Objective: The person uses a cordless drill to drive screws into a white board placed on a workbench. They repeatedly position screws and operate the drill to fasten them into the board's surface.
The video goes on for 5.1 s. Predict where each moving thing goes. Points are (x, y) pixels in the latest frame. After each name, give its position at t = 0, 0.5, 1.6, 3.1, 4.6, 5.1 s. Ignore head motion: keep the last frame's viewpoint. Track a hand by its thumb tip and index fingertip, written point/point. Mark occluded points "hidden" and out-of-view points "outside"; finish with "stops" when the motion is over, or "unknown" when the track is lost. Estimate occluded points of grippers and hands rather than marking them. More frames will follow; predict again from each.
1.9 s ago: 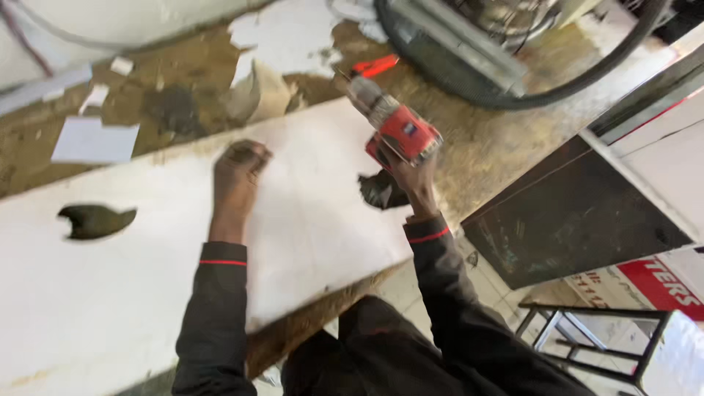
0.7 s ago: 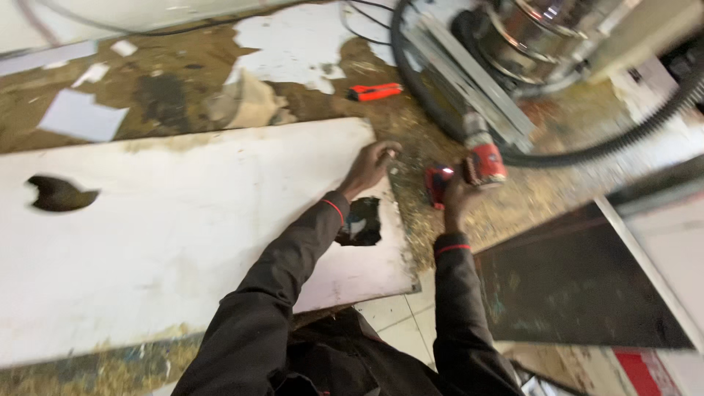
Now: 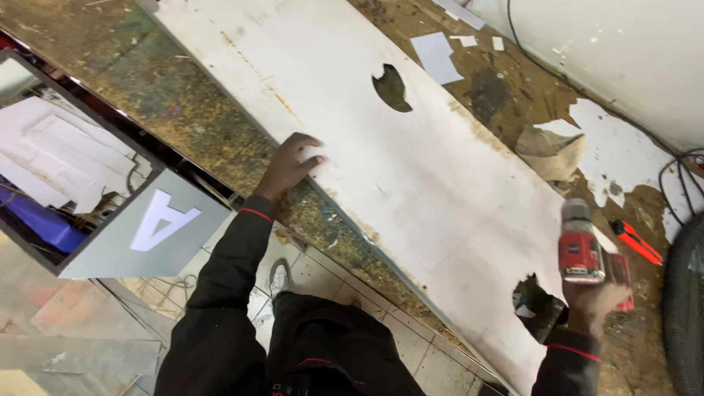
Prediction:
red cordless drill: (585, 255) (352, 157) (331, 104) outside outside outside
left hand: (326, 159)/(325, 148) (287, 143)/(280, 120) outside (182, 4)/(191, 14) outside outside
right hand: (573, 248)/(585, 256) (349, 159)/(348, 147) (321, 109)/(327, 97) outside outside outside

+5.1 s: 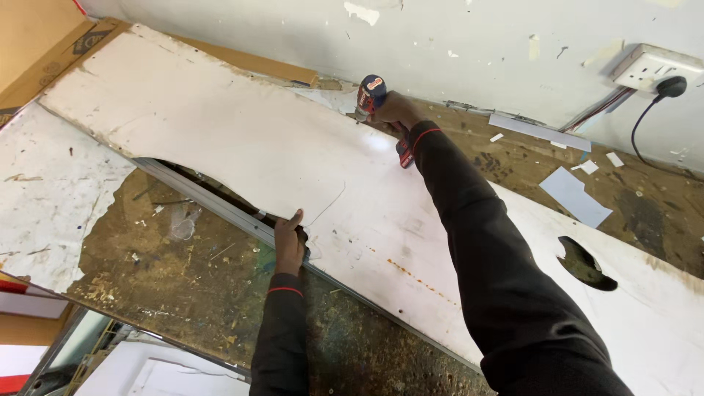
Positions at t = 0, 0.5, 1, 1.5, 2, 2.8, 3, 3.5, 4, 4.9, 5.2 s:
red cordless drill: (378, 107) (381, 106) (406, 127) (433, 145) (434, 145) (292, 197) (285, 204) (278, 207) stops
left hand: (302, 208)/(293, 221) (301, 206)/(291, 216) (337, 181)/(330, 168) (365, 118)/(363, 119) (407, 124)/(402, 123) (251, 235)/(252, 219) (248, 233)/(254, 219) (249, 236)/(254, 222) (248, 235)/(255, 222) (255, 236)/(253, 221) (242, 244)/(249, 232)
right hand: (365, 124)/(373, 128) (367, 130)/(375, 123) (386, 130)/(398, 144) (411, 150)/(419, 159) (412, 152)/(421, 153) (275, 220)/(299, 222) (270, 227)/(292, 227) (269, 231)/(293, 229) (270, 233)/(288, 229) stops

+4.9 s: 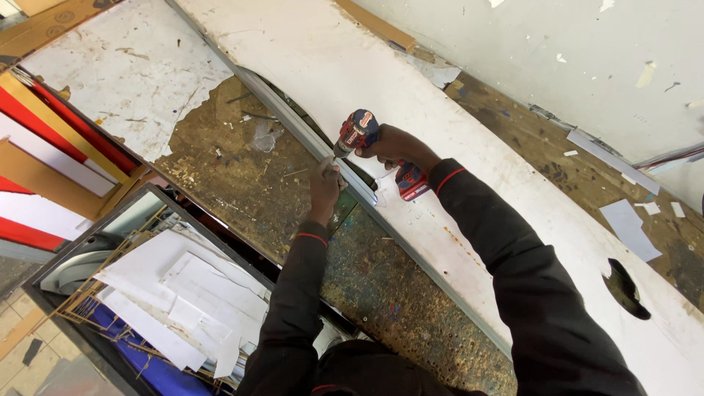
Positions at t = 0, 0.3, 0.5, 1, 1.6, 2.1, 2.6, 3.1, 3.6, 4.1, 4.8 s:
red cordless drill: (365, 140) (367, 143) (368, 144) (368, 145) (367, 147) (365, 143) (362, 141) (361, 141) (364, 141) (383, 151) (375, 146)
left hand: (337, 162)/(335, 150) (323, 165)/(329, 158) (323, 161)/(326, 154) (327, 159)/(331, 155) (331, 164)/(329, 160) (331, 160)/(336, 158) (331, 160)/(336, 162) (332, 160)/(338, 157) (330, 161)/(335, 156) (334, 154)/(340, 146) (337, 157)/(336, 151)
right hand: (353, 159)/(367, 162) (352, 162)/(367, 164) (351, 164)/(368, 166) (353, 166)/(370, 169) (351, 166)/(370, 170) (349, 164)/(363, 166) (350, 165)/(363, 166) (352, 164)/(362, 164) (350, 163)/(363, 163) (364, 170)/(380, 173) (355, 164)/(371, 168)

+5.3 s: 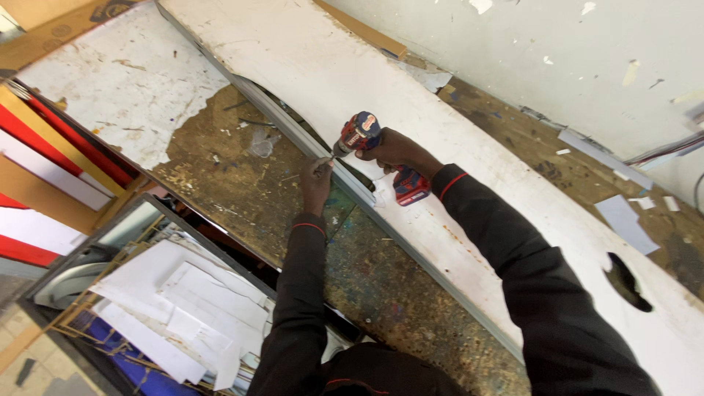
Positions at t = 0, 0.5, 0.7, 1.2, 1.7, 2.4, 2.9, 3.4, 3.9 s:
red cordless drill: (367, 141) (363, 131) (364, 130) (372, 142) (444, 219) (488, 317) outside outside outside
left hand: (336, 154)/(333, 149) (341, 155)/(339, 150) (341, 154)/(339, 150) (342, 156)/(339, 152) (337, 186)/(339, 187) (359, 230)/(359, 231) (483, 326)/(486, 325) outside outside
right hand: (349, 159)/(363, 163) (351, 155)/(363, 155) (351, 153)/(363, 154) (354, 161)/(368, 164) (417, 234)/(430, 236) (464, 316)/(469, 318) outside outside outside

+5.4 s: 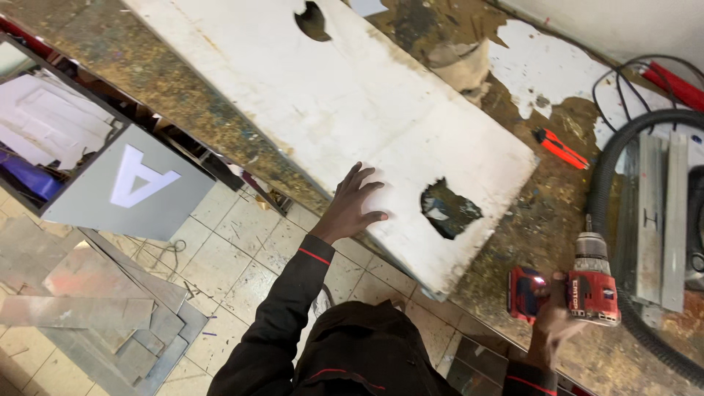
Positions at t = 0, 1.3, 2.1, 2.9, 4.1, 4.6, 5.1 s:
red cordless drill: (581, 289) (242, 66) (213, 54) (165, 57) (145, 5) outside outside
left hand: (389, 220)/(386, 190) (156, 106)/(164, 99) (111, 6)/outside outside (145, 31)/(146, 14) outside outside
right hand: (560, 276)/(560, 283) (223, 77)/(230, 91) (193, 54)/(203, 61) (153, 64)/(156, 65) (128, 14)/(141, 20) outside outside

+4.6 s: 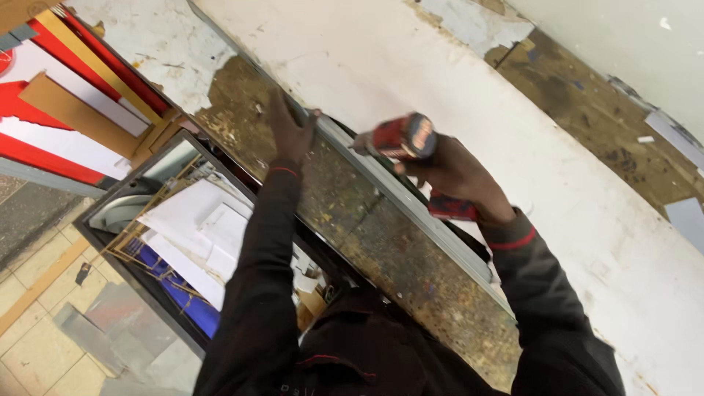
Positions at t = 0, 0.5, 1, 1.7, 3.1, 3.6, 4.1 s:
red cordless drill: (409, 147) (319, 67) (316, 61) (312, 67) (326, 68) (408, 31) (478, 6)
left hand: (326, 101)/(276, 75) (329, 100)/(286, 78) (331, 100)/(289, 80) (328, 98)/(288, 80) (305, 83)/(301, 75) (318, 51)/(324, 49) (428, 43)/(438, 21)
right hand: (390, 177)/(407, 176) (308, 89)/(322, 85) (305, 86)/(311, 77) (310, 97)/(311, 81) (312, 96)/(324, 92) (391, 48)/(396, 41) (459, 11)/(466, 3)

